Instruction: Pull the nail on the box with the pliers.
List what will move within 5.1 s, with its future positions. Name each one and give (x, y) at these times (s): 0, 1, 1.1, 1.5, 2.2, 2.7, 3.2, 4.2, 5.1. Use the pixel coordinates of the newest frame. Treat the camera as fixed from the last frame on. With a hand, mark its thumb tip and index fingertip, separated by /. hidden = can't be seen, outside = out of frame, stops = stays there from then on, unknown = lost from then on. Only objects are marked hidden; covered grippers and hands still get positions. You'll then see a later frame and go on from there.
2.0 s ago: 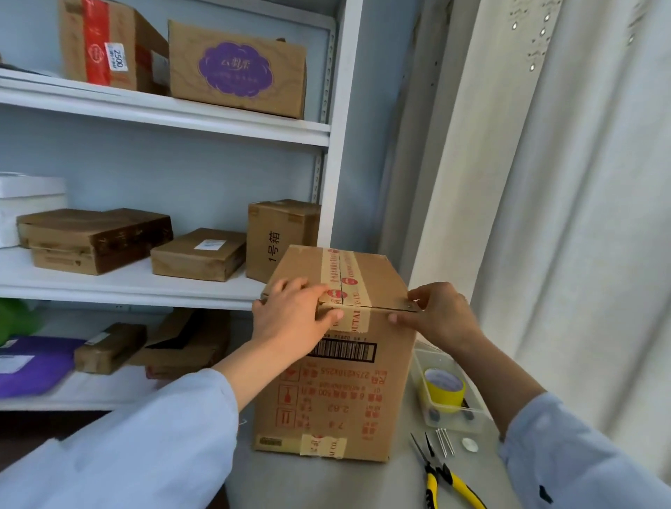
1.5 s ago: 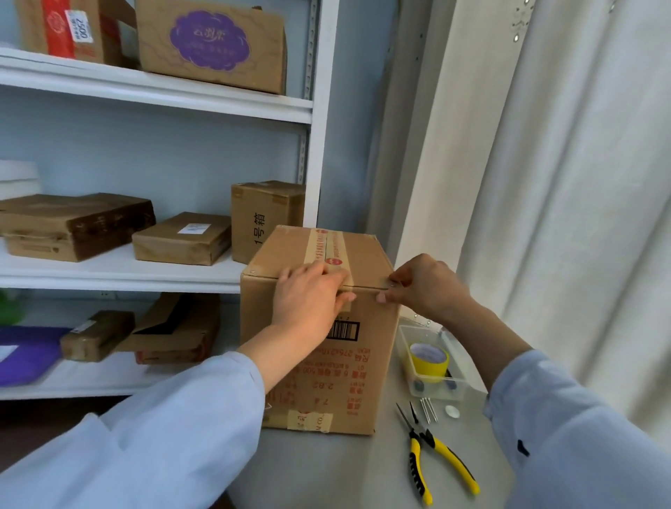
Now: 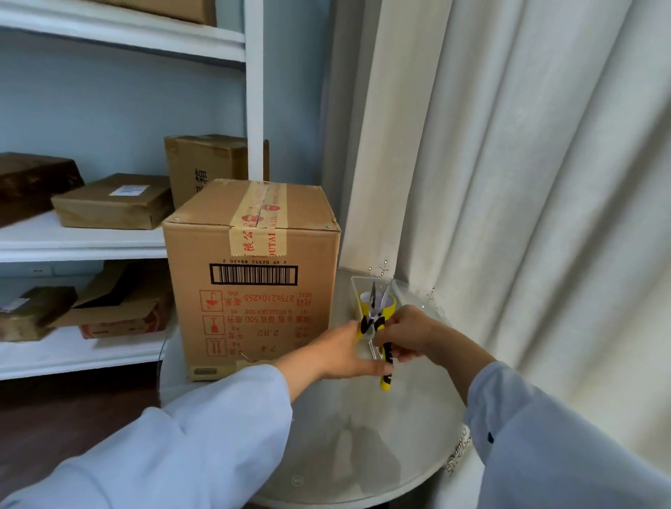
yellow and black needle-nose pliers: (375, 327) (258, 222) (257, 226) (259, 199) (268, 208) (269, 208) (271, 212) stops
left hand: (395, 365)/(379, 332) (267, 244)/(261, 209) (261, 243)/(259, 206) (265, 220)/(268, 187) (274, 222)/(290, 197) (276, 220)/(293, 195) (277, 222)/(292, 199) (289, 230)/(281, 192) (280, 227)/(284, 209)
right hand: (382, 343)/(388, 342) (337, 242)/(348, 234) (322, 244)/(343, 217) (297, 245)/(323, 212) (302, 242)/(320, 212) (298, 250)/(314, 205) (296, 251)/(315, 208) stops

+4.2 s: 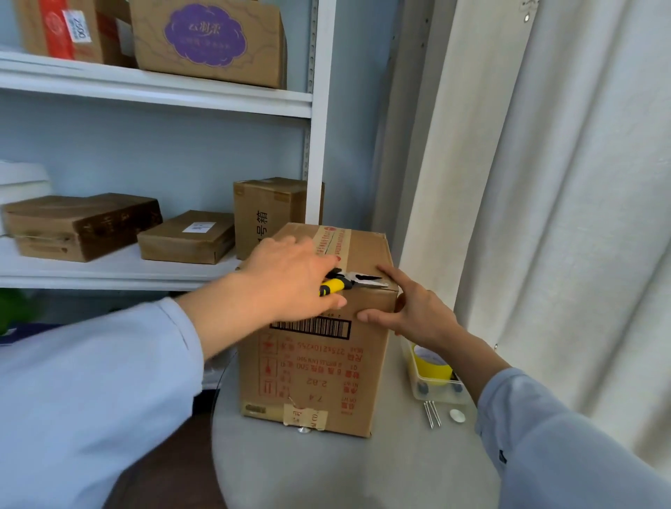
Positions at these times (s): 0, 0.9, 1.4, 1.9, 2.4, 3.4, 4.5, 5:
yellow and black needle-nose pliers: (339, 281) (336, 277) (350, 300) (352, 301) (340, 277) (342, 300) (340, 291) (345, 301)
left hand: (354, 292)/(346, 250) (345, 288)/(347, 267) (362, 303)/(341, 277) (362, 304)/(341, 273) (350, 287)/(347, 258) (357, 305)/(338, 277) (352, 295)/(336, 271) (357, 306)/(338, 280)

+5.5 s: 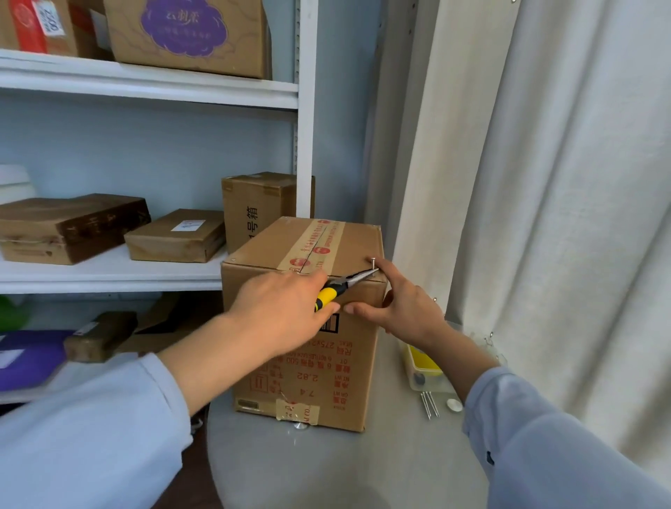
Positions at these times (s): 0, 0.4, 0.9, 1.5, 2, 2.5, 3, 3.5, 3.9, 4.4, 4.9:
large taped cardboard box with red print: (303, 323) (303, 323) (303, 323) (303, 323) (303, 323) (303, 323) (303, 323) (303, 323) (299, 329) (276, 328) (283, 326)
yellow and black needle-nose pliers: (332, 290) (330, 284) (330, 287) (332, 267) (379, 307) (394, 355) (394, 363) (378, 299) (288, 268) (263, 244) (296, 258)
steel nail: (373, 265) (375, 266) (376, 265) (379, 248) (428, 267) (434, 409) (422, 399) hidden hidden hidden hidden
left hand: (346, 297)/(330, 275) (341, 291)/(325, 269) (342, 289)/(326, 267) (343, 270)/(327, 237) (394, 316)/(365, 324) (412, 362)/(393, 372) (413, 367)/(393, 378) (396, 307)/(374, 294) (300, 271)/(273, 263) (272, 247)/(251, 237) (308, 264)/(291, 248)
right hand: (344, 303)/(369, 254) (355, 298)/(374, 255) (353, 298)/(374, 255) (381, 242)/(375, 249) (428, 256)/(418, 268) (439, 415)/(436, 418) (421, 402)/(431, 410) (435, 318)/(425, 330) (354, 296)/(366, 268) (278, 285)/(306, 240) (279, 296)/(314, 262)

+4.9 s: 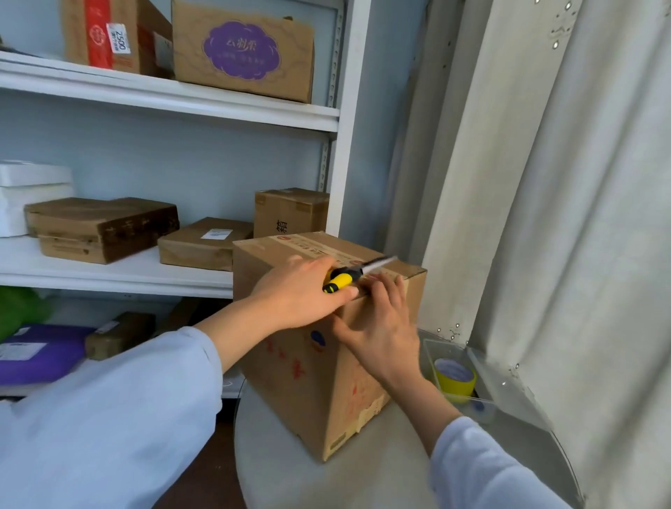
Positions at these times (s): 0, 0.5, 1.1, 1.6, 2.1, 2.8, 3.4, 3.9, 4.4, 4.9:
yellow and black needle-nose pliers: (346, 276) (351, 285) (358, 278) (367, 302) (363, 289) (366, 308) (367, 305) (368, 297) (369, 306) (369, 311)
left hand: (359, 283)/(340, 265) (363, 298)/(367, 272) (364, 293)/(379, 261) (383, 314)/(375, 285) (378, 299)/(380, 265) (383, 309)/(375, 274) (381, 308)/(376, 272) (383, 300)/(380, 266) (386, 309)/(379, 269) (384, 314)/(377, 275)
right hand: (329, 312)/(358, 281) (376, 321)/(402, 270) (390, 317)/(406, 269) stops

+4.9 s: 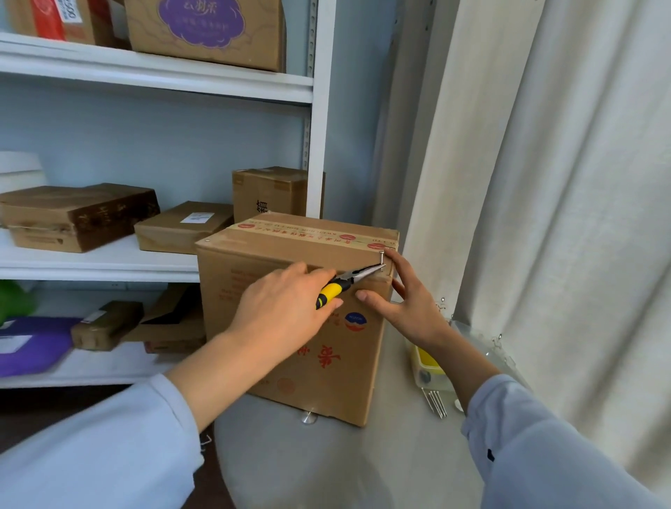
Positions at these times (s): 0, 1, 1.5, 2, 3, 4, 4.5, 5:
large taped cardboard box with red print: (297, 317) (297, 317) (297, 317) (297, 317) (297, 317) (310, 310) stops
yellow and black needle-nose pliers: (335, 287) (339, 261) (357, 287) (373, 358) (374, 393) (314, 248) (268, 224) (276, 234)
steel nail: (382, 261) (387, 241) (406, 280) (424, 357) hidden hidden hidden hidden
left hand: (350, 288)/(344, 249) (352, 263)/(345, 230) (372, 295)/(356, 267) (386, 369)/(365, 372) (385, 403)/(370, 392) (323, 256)/(317, 227) (280, 230)/(266, 226) (289, 239)/(276, 224)
right hand: (357, 291)/(380, 247) (358, 289)/(388, 248) (403, 272)/(395, 260) (428, 373)/(426, 368) (435, 370)/(439, 383) (356, 292)/(389, 250) (281, 274)/(341, 231) (249, 280)/(282, 255)

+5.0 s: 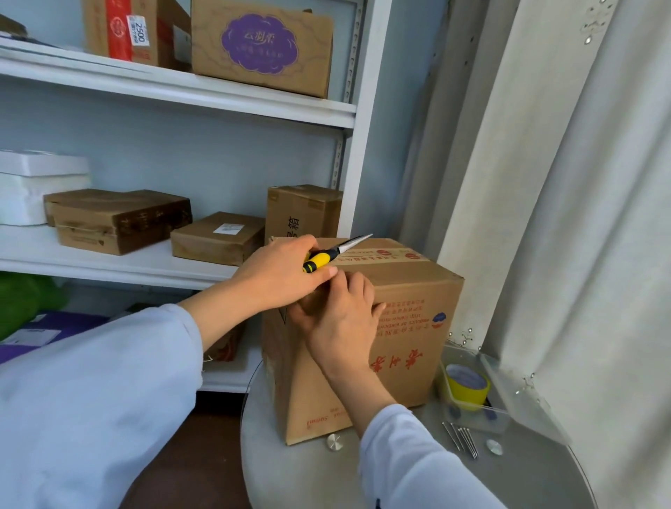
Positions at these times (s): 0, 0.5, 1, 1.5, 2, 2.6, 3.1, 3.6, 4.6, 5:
yellow and black needle-nose pliers: (324, 257) (331, 300) (357, 291) (372, 292) (375, 313) (375, 303) (376, 295) (377, 306) (379, 300) (382, 316)
left hand: (338, 264)/(324, 246) (342, 314)/(349, 279) (368, 306)/(373, 280) (377, 305)/(376, 287) (386, 322)/(376, 295) (384, 314)/(378, 290) (384, 305)/(380, 284) (386, 316)/(379, 284) (383, 307)/(380, 284) (394, 330)/(376, 300)
right hand: (294, 300)/(326, 277) (375, 327)/(397, 280) (394, 328)/(407, 283) (403, 327)/(412, 282) (402, 326)/(410, 283) (400, 325)/(412, 282) (400, 323)/(414, 281) (404, 325)/(414, 282) (399, 322)/(415, 282) (399, 322)/(416, 282)

